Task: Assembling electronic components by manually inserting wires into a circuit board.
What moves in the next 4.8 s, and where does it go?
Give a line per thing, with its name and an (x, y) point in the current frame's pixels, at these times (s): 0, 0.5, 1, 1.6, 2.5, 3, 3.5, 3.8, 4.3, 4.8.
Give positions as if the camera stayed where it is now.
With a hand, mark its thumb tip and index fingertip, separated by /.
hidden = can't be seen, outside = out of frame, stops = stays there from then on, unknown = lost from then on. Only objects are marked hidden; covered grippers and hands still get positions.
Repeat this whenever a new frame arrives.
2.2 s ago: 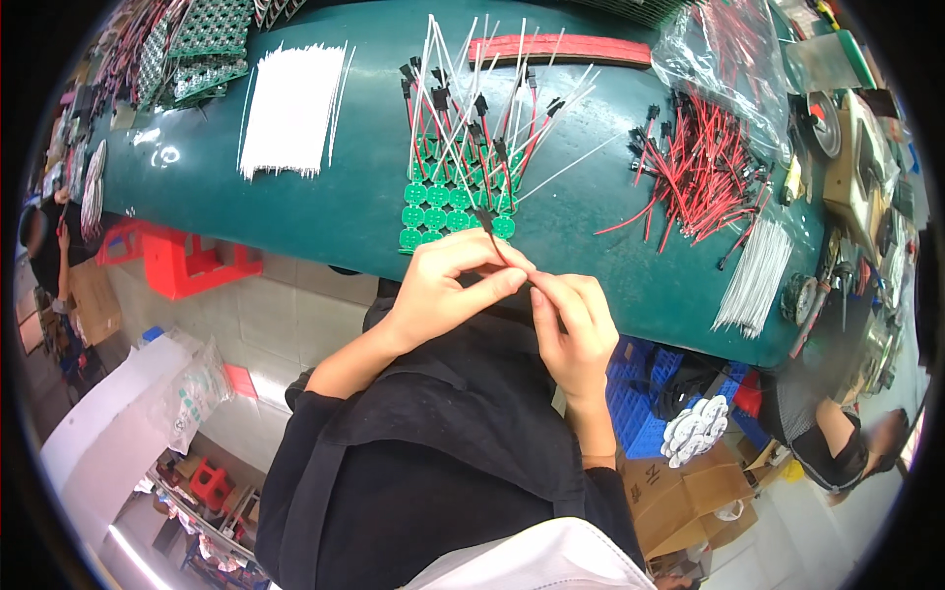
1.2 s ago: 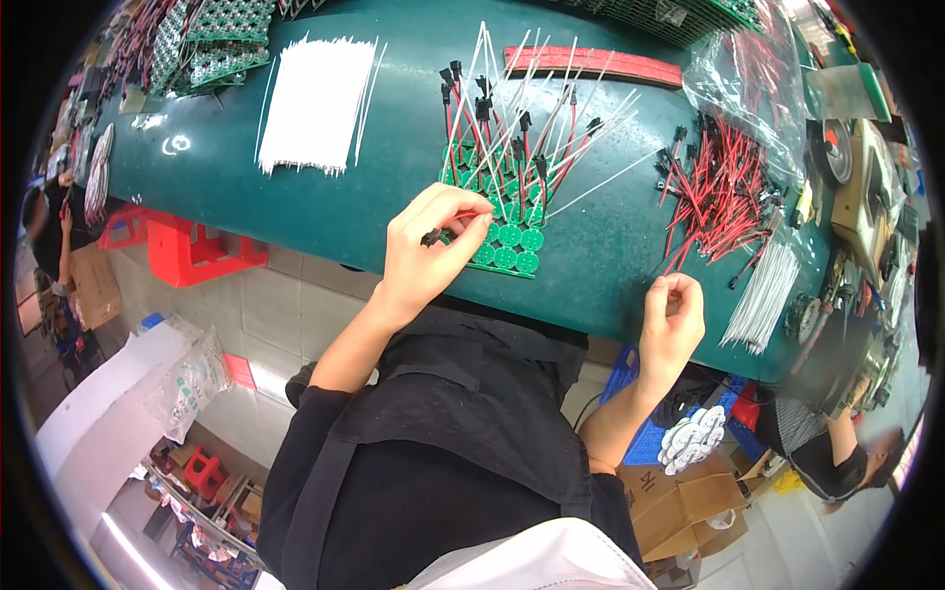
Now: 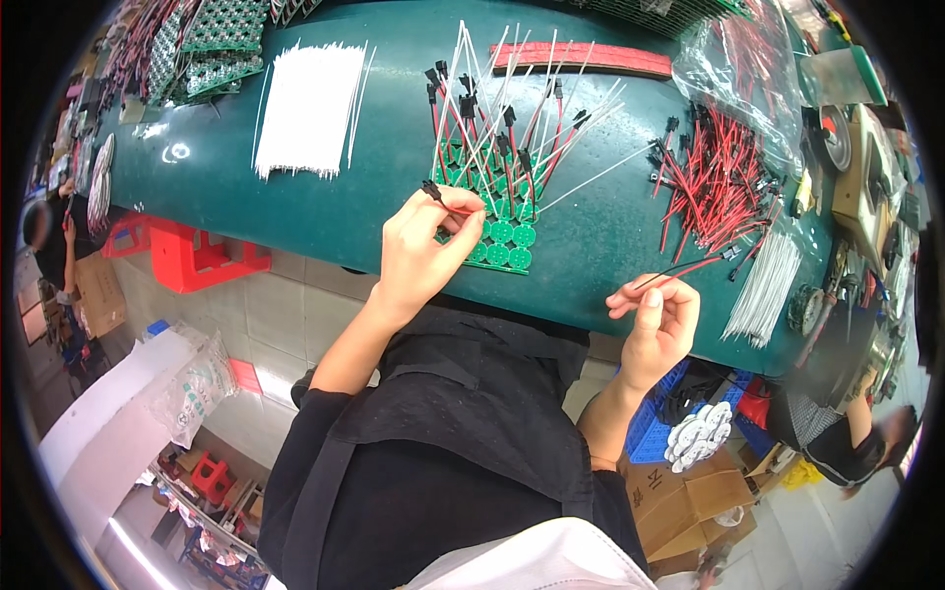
red-black connector wire: (684, 268) (671, 270) (639, 267) (481, 250) (424, 204) (418, 208) (418, 206) (419, 208) (441, 185) (426, 170)
red-black connector wire: hidden hidden hidden hidden hidden (686, 228) (700, 252) (711, 251) (722, 272) (472, 245)
left hand: (476, 215)/(475, 205) (483, 212)/(478, 196) (488, 211)/(477, 195) (493, 278)/(499, 257) (456, 208)/(451, 200) (458, 210)/(452, 207) (457, 210)/(451, 204) (457, 211)/(450, 207) (465, 208)/(452, 192) (481, 277)/(481, 247)
right hand: (649, 286)/(654, 287) (631, 290)/(638, 289) (596, 294)/(606, 292) (509, 288)/(520, 277) (655, 236)/(671, 241) (662, 252)/(671, 257) (687, 273)/(684, 275) (691, 281)/(690, 280) (670, 292)/(673, 274) (495, 274)/(501, 261)

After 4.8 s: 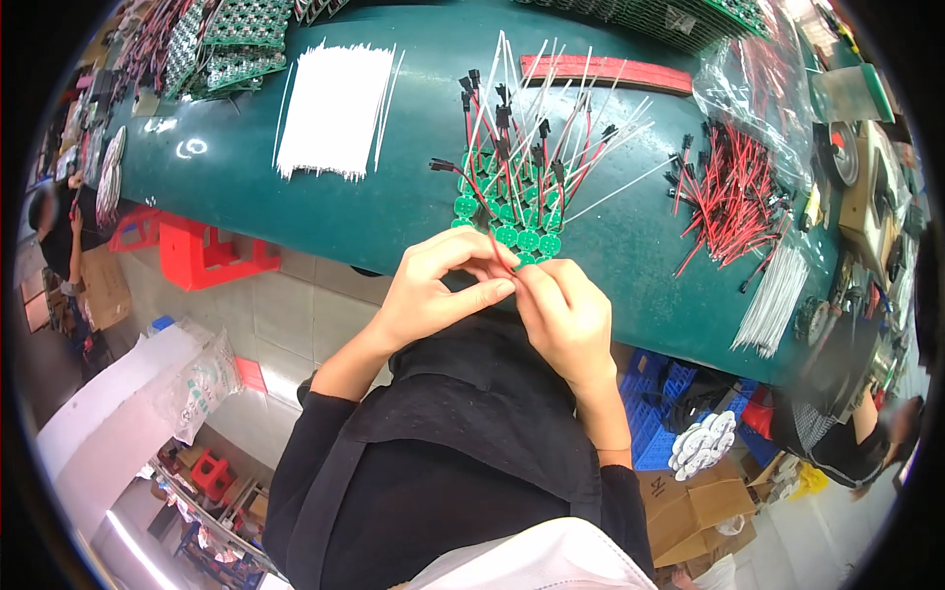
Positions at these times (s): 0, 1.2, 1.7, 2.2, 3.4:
red-black connector wire: (498, 254) (431, 223) (432, 218) (434, 227) hidden
left hand: (506, 286)/(507, 256) (460, 219)/(454, 213) (462, 212)/(456, 208) (459, 217)/(453, 214) (352, 173)/(343, 168)
right hand: (519, 282)/(526, 271) (568, 268)/(574, 262) (569, 267)/(575, 261) (567, 268)/(573, 262) (773, 316)/(779, 314)

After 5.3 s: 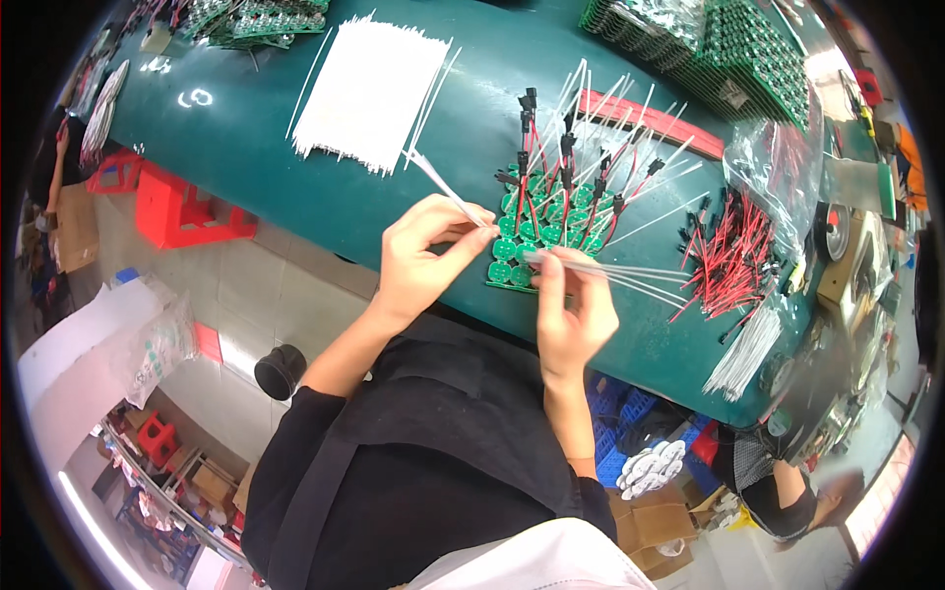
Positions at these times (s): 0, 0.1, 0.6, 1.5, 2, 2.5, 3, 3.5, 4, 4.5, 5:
small bunch of white wires: (449, 192) (449, 198) (451, 206) (474, 228) (475, 226) (492, 226) (497, 233) (502, 241) (500, 239) (514, 253) (527, 266)
small bunch of grey wires: (613, 273) (586, 253) (572, 246) (590, 250) (588, 249) (589, 247) (575, 231) (614, 251) (592, 245) (643, 269) (644, 276)
left hand: (477, 230)/(478, 216) (488, 230)/(486, 216) (485, 231)/(482, 218) (506, 241)/(506, 227) (503, 237)/(504, 226) (507, 238)/(517, 218) (507, 239)/(521, 204) (529, 247)/(524, 237) (526, 242)/(526, 231) (538, 247)/(544, 221) (555, 272)/(557, 264)
right hand: (556, 264)/(564, 257) (528, 245)/(536, 240) (521, 239)/(530, 235) (538, 244)/(549, 238) (536, 245)/(548, 239) (536, 243)/(549, 237) (539, 243)/(550, 234) (561, 244)/(573, 244) (560, 249)/(576, 238) (587, 256)/(596, 258) (596, 272)/(606, 273)

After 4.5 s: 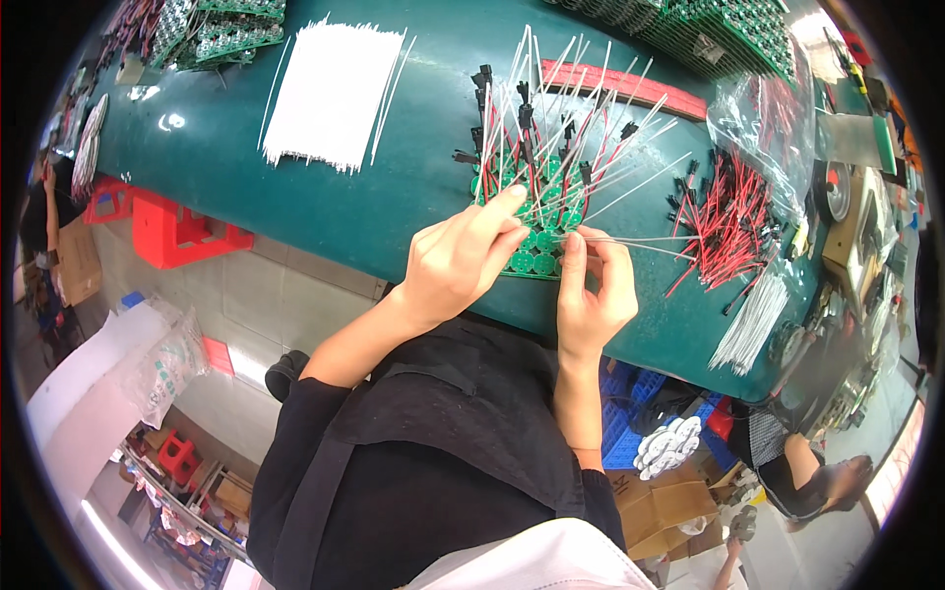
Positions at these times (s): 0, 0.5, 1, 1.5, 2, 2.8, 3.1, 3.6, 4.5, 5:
small bunch of white wires: (493, 238) (508, 250) (517, 246) hidden hidden hidden hidden hidden hidden hidden
red-black connector wire: hidden hidden hidden (683, 271) (683, 271) (525, 255) (475, 239) (501, 244) (501, 243) (509, 248)
red-black connector wire: hidden hidden hidden hidden hidden (672, 184) (672, 184) (656, 245) (693, 276) (707, 280)
left hand: (518, 229)/(517, 201) (539, 254)/(538, 246) (543, 248)/(544, 237) (558, 259)/(563, 239) (521, 270)/(547, 265) (539, 291)/(545, 270) (525, 258)/(529, 246) (526, 240)/(532, 231) stops
right hand: (570, 235)/(581, 236) (583, 250)/(593, 251) (581, 249)/(591, 247) (719, 312)/(727, 305) (672, 293)/(686, 301) (550, 299)/(562, 299) (632, 217)/(648, 195) (652, 275)/(662, 275) (675, 286)/(674, 286) (688, 301)/(696, 284)

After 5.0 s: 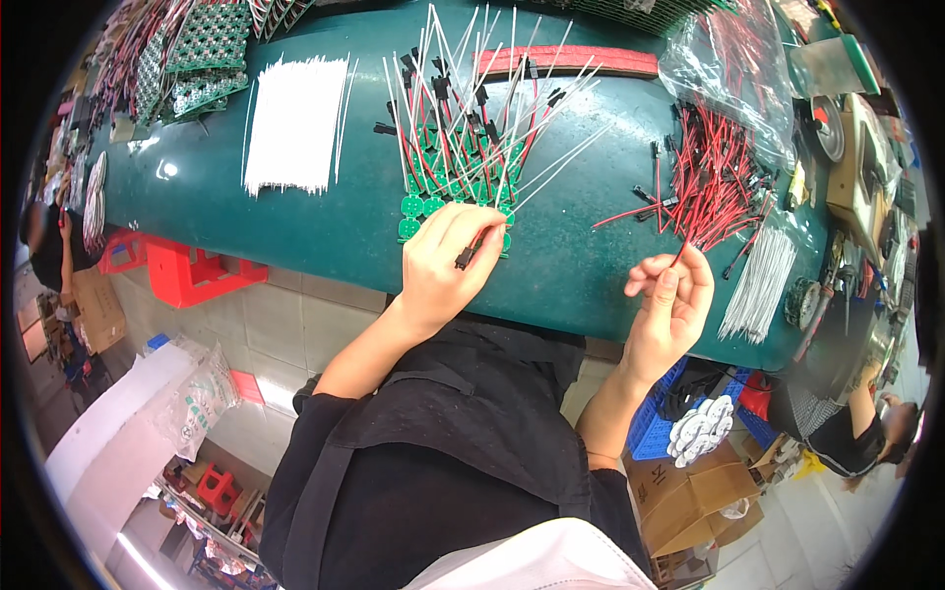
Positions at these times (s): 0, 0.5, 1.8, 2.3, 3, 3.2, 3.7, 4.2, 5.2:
red-black connector wire: (478, 240) (498, 189) hidden hidden hidden hidden hidden hidden hidden
red-black connector wire: (687, 239) (620, 236) (444, 217) (447, 225) (469, 190) (469, 190) hidden hidden hidden
red-black connector wire: hidden hidden (669, 238) (713, 263) (569, 237) (489, 253) (410, 231) (421, 250) (423, 233)
red-black connector wire: hidden hidden hidden (664, 241) (664, 241) (664, 241) (659, 229) (562, 232) (627, 251)
left hand: (497, 230)/(497, 221) (505, 222)/(496, 200) (473, 224)/(467, 216) (477, 225)/(468, 217) (480, 227)/(464, 205) (502, 278)/(500, 254) (454, 226)/(445, 217) (469, 266)/(464, 249) (455, 225)/(451, 217)
right hand: (674, 267)/(681, 247) (634, 279)/(632, 269) (650, 265)/(654, 268) (666, 281)/(660, 269) (542, 277)/(550, 276) (510, 280)/(519, 271) (658, 263)/(670, 264) (528, 284)/(539, 264) (614, 256)/(617, 252)

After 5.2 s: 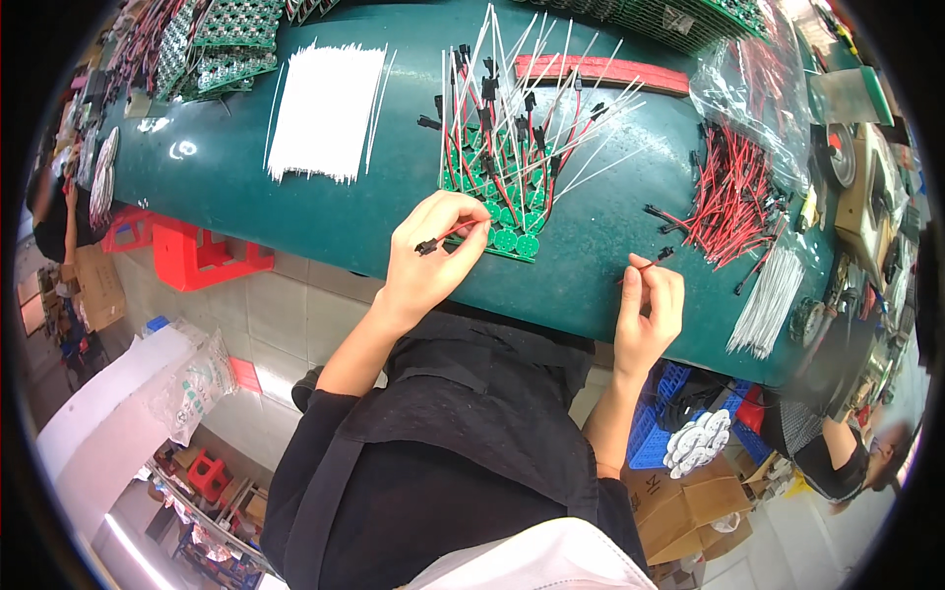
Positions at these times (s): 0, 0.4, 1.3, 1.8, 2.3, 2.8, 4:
red-black connector wire: (452, 232) (456, 232) (489, 185) hidden hidden hidden hidden
red-black connector wire: (650, 263) (680, 271) (638, 250) (457, 247) (423, 206) (427, 213) (429, 212)
left hand: (484, 225)/(481, 218) (484, 224)/(481, 218) (490, 217)/(479, 199) (494, 263)/(488, 249) (461, 216)/(456, 206) stops
right hand: (635, 267)/(639, 263) (658, 287)/(655, 265) (610, 298)/(613, 285) (573, 258)/(574, 243) (689, 241)/(702, 243) (699, 248)/(701, 251) (715, 282)/(716, 266)

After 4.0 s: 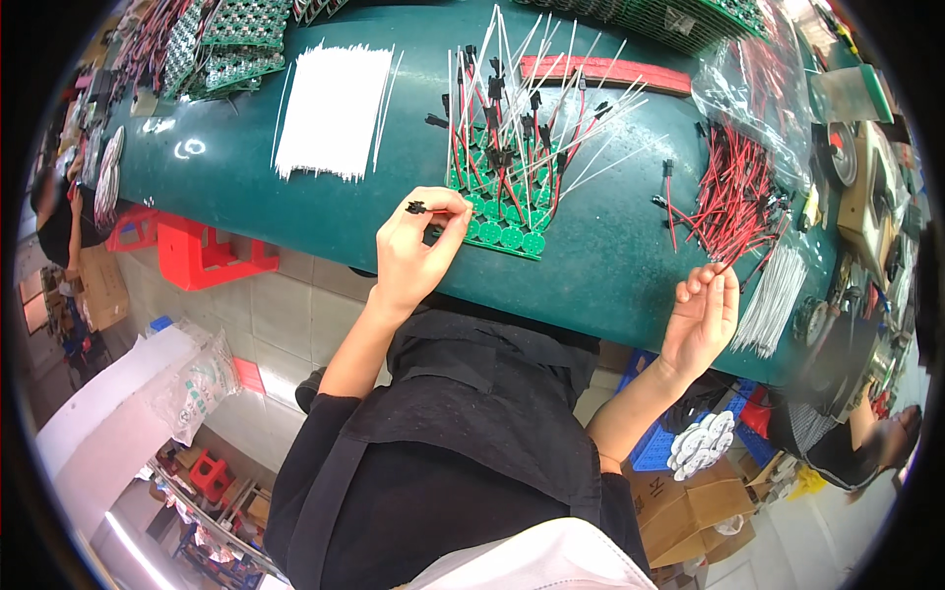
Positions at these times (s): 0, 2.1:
red-black connector wire: (734, 251) (413, 194)
left hand: (466, 211)/(460, 206) (448, 212)/(437, 195)
right hand: (719, 280)/(720, 265) (674, 246)/(688, 242)

